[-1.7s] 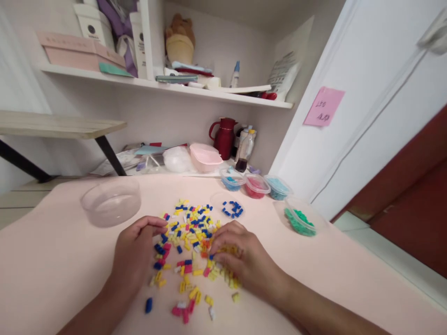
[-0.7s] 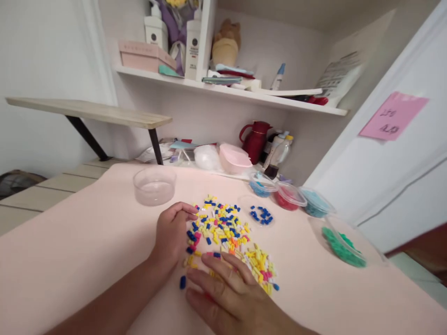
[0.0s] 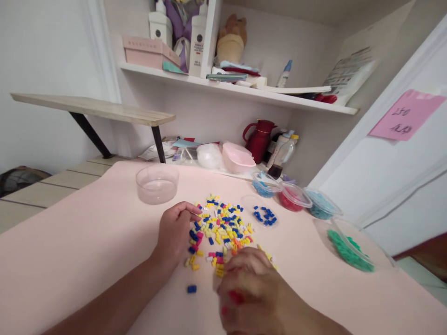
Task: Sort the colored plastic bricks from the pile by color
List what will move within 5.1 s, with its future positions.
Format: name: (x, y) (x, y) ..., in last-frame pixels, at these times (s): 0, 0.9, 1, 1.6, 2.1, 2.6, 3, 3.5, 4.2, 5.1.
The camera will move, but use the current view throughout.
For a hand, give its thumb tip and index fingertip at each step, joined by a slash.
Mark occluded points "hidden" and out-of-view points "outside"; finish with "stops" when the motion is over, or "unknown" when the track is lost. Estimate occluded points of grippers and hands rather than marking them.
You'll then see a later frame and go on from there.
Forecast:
dark blue brick: (191, 289) (191, 289) (191, 289) hidden hidden hidden hidden (248, 245) (263, 223) hidden
right hand: (226, 331)/(226, 320) outside/(189, 308) outside/(186, 309) (261, 233)/(250, 213) (268, 229)/(254, 220) (257, 246)/(241, 233) (257, 242)/(243, 235) (252, 251)/(243, 243) (269, 227)/(262, 225) (275, 228)/(263, 223)

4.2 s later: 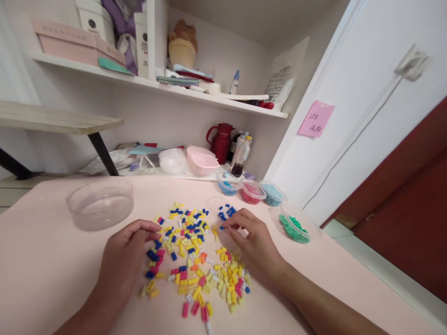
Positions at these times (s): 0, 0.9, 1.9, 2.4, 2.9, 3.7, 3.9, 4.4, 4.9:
dark blue brick: (182, 269) (182, 269) (182, 269) (182, 269) (190, 272) (202, 261) (202, 258) (206, 257) hidden
left hand: (148, 232)/(156, 229) (151, 234)/(159, 232) (159, 236)/(165, 235) (153, 237)/(163, 234) (152, 240)/(163, 236) (154, 240)/(164, 236) stops
right hand: (229, 229)/(222, 229) (233, 230)/(222, 227) (241, 219)/(238, 218) (228, 240)/(215, 229) (204, 287)/(187, 274) (211, 259)/(199, 259) (217, 250)/(205, 251) (212, 255)/(205, 256) (239, 210)/(238, 204)

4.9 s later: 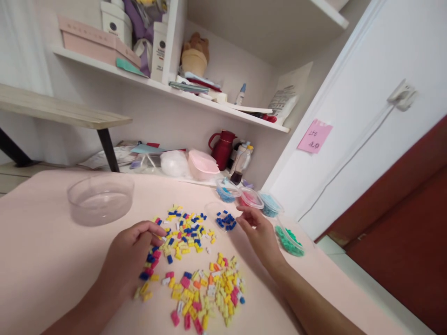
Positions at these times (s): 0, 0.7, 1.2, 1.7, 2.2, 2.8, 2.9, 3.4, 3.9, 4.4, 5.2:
dark blue brick: (187, 275) (187, 275) (187, 275) (193, 282) (233, 217) hidden hidden hidden hidden hidden hidden
dark blue brick: hidden hidden hidden hidden hidden hidden hidden (205, 252) (206, 257) (207, 263) hidden
right hand: (238, 217)/(237, 211) (198, 277)/(180, 269) (199, 276)/(183, 268) (200, 285)/(192, 285) (235, 217)/(233, 217) (212, 254)/(202, 234) (206, 263)/(197, 241) (214, 253)/(202, 244) (214, 253)/(205, 256) (212, 259)/(203, 263) (242, 215)/(236, 212)

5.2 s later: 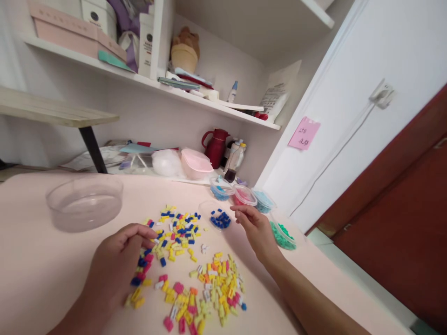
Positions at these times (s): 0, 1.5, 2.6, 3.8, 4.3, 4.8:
left hand: (146, 241)/(152, 237) (145, 240)/(154, 238) (140, 232)/(146, 230) unknown
right hand: (237, 213)/(231, 210) (209, 252)/(198, 252) (241, 206)/(237, 205) (243, 222)/(230, 208) (200, 248)/(180, 247) (177, 263)/(160, 261)

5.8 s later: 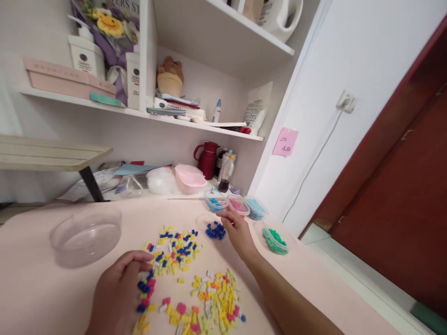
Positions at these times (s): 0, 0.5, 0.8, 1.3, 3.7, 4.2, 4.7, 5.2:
small bunch of dark blue bricks: hidden hidden hidden hidden hidden (181, 286) (185, 295) (184, 299)
left hand: (142, 262)/(149, 258) (128, 262)/(136, 255) (127, 266)/(137, 257) (128, 266)/(139, 258) (137, 260)/(145, 255) (136, 260)/(146, 258) stops
right hand: (223, 219)/(217, 215) (167, 302)/(138, 301) (158, 301)/(143, 310) (166, 300)/(146, 306) (188, 281)/(174, 277) (197, 288)/(173, 282) (197, 285)/(188, 291) (183, 313)/(183, 299)

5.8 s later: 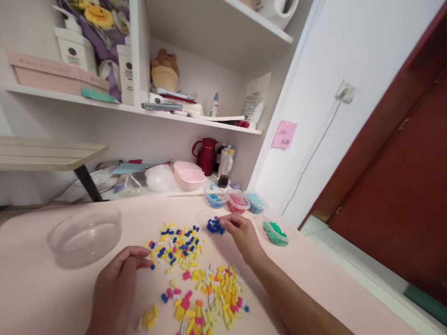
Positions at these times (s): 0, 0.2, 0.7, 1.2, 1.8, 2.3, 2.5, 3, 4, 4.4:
small bunch of dark blue bricks: (219, 222) (226, 215) hidden hidden hidden hidden hidden hidden hidden hidden
dark blue brick: (164, 298) (164, 298) (164, 298) (164, 298) (175, 293) hidden hidden hidden hidden hidden
left hand: (137, 257)/(146, 254) (137, 256)/(146, 252) (139, 258)/(147, 254) (139, 261)/(150, 256) (139, 261)/(149, 257) (138, 259)/(148, 255) (144, 258)/(154, 255) (164, 270)/(182, 256) (156, 267)/(174, 256) (154, 265)/(170, 260)
right hand: (221, 222)/(218, 225) (230, 213)/(227, 215) (231, 216)/(227, 215) (174, 303)/(161, 285) (177, 292)/(174, 289) (225, 219)/(222, 213) (222, 226)/(215, 223) (205, 260)/(194, 261) (216, 231)/(211, 231) (216, 233)/(208, 230)

